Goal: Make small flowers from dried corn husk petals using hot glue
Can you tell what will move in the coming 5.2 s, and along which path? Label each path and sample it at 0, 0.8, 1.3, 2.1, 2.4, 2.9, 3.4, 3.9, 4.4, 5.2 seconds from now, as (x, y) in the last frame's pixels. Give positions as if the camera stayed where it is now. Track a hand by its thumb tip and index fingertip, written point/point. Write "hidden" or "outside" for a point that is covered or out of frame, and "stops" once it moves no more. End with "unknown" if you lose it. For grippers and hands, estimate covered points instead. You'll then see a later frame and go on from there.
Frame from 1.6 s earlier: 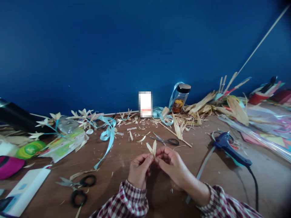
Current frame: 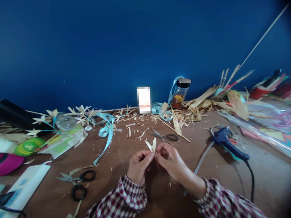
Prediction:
two-petal corn husk flower: (152, 147) (151, 147) (158, 152) (161, 153) (159, 151) (158, 151) (159, 151) (159, 150) (156, 149) (150, 145)
left hand: (154, 153)/(152, 155) (153, 152)/(150, 156) (160, 158)/(155, 161) (161, 161)/(158, 163) (159, 157)/(157, 160) (159, 157)/(157, 159) (160, 159)/(159, 161) (161, 159)/(160, 158) (158, 156)/(155, 157) (154, 151)/(150, 153)
right hand: (154, 154)/(158, 153) (153, 156)/(155, 155) (160, 151)/(159, 145) (163, 157)/(161, 147) (161, 155)/(159, 144) (162, 149)/(162, 143) (161, 154)/(161, 144) (161, 153)/(162, 143) (163, 144)/(163, 142) (162, 147)/(161, 150)

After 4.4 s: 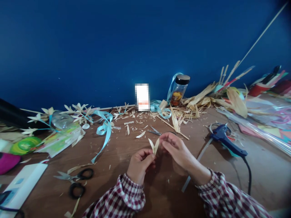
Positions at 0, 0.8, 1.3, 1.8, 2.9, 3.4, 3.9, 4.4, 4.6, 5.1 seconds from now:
two-petal corn husk flower: (154, 147) (148, 143) (143, 141) (152, 148) (147, 143) (148, 145) (146, 147) (150, 145) (148, 144) (146, 142)
left hand: (156, 154)/(153, 154) (152, 149)/(148, 151) (148, 146)/(144, 149) (154, 155)/(151, 156) (151, 150)/(148, 152) (151, 151)/(150, 152) (152, 153)/(152, 153) (153, 152)/(151, 152) (151, 150)/(149, 151) (148, 148)/(146, 148)
right hand: (162, 142)/(161, 140) (160, 145)/(159, 147) (191, 124)/(193, 133) (157, 148)/(157, 154) (226, 110)/(195, 107) (155, 145)/(157, 146) (150, 144)/(151, 146) (174, 118)/(173, 121) (186, 117)/(178, 116) (201, 127)/(185, 122)

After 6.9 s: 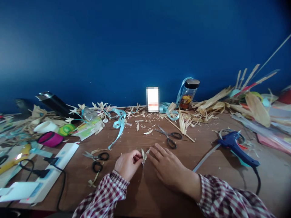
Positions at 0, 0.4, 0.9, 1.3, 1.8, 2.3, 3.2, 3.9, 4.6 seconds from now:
left hand: (142, 160)/(141, 159) (129, 164)/(129, 164) (121, 163)/(121, 161) (174, 167)/(169, 151) (178, 137)/(177, 135) (214, 178)/(213, 184) (206, 170)/(206, 169) (196, 157)/(194, 159) (215, 170)/(215, 176)
right hand: (155, 168)/(147, 155) (153, 167)/(147, 155) (159, 163)/(149, 148) (177, 169)/(164, 147) (211, 180)/(198, 156) (202, 181)/(192, 172) (219, 192)/(202, 170) (217, 189)/(201, 176) (204, 197)/(198, 190)

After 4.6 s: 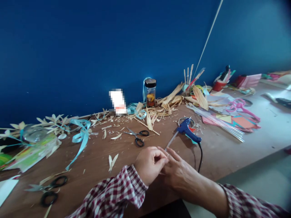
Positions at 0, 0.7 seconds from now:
left hand: (167, 157)/(167, 162) (145, 140)/(151, 138)
right hand: (163, 183)/(160, 179) (176, 147)/(171, 139)

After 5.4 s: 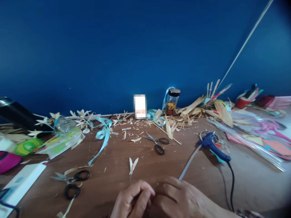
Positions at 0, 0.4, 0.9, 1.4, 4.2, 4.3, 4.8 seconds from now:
single corn husk petal: (136, 140) (136, 140) (136, 140) (136, 140) (144, 138) (158, 151) (156, 168)
right hand: (159, 208)/(155, 203) (170, 190)/(163, 178) (163, 207)/(160, 203) (179, 195)/(171, 181) unknown

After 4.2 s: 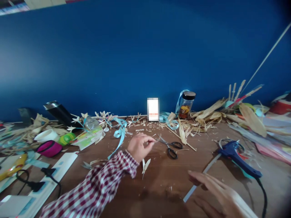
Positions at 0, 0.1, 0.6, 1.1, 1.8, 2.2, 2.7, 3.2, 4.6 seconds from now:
two-petal corn husk flower: (145, 162) (145, 162) (145, 162) (145, 162) (145, 166) (146, 165) (147, 165) (157, 154) (157, 144)
single corn husk petal: (157, 140) (171, 153) (169, 170) (163, 163) (163, 165) (161, 166) (160, 166) (163, 161) (160, 149)
left hand: (155, 144)/(157, 145) (163, 157)/(165, 157) (166, 178)/(164, 182) (153, 179)/(156, 180) (143, 173)/(142, 174) (141, 173)/(142, 175) (140, 171)/(142, 173) (155, 159)/(153, 159) (158, 147)/(157, 148)

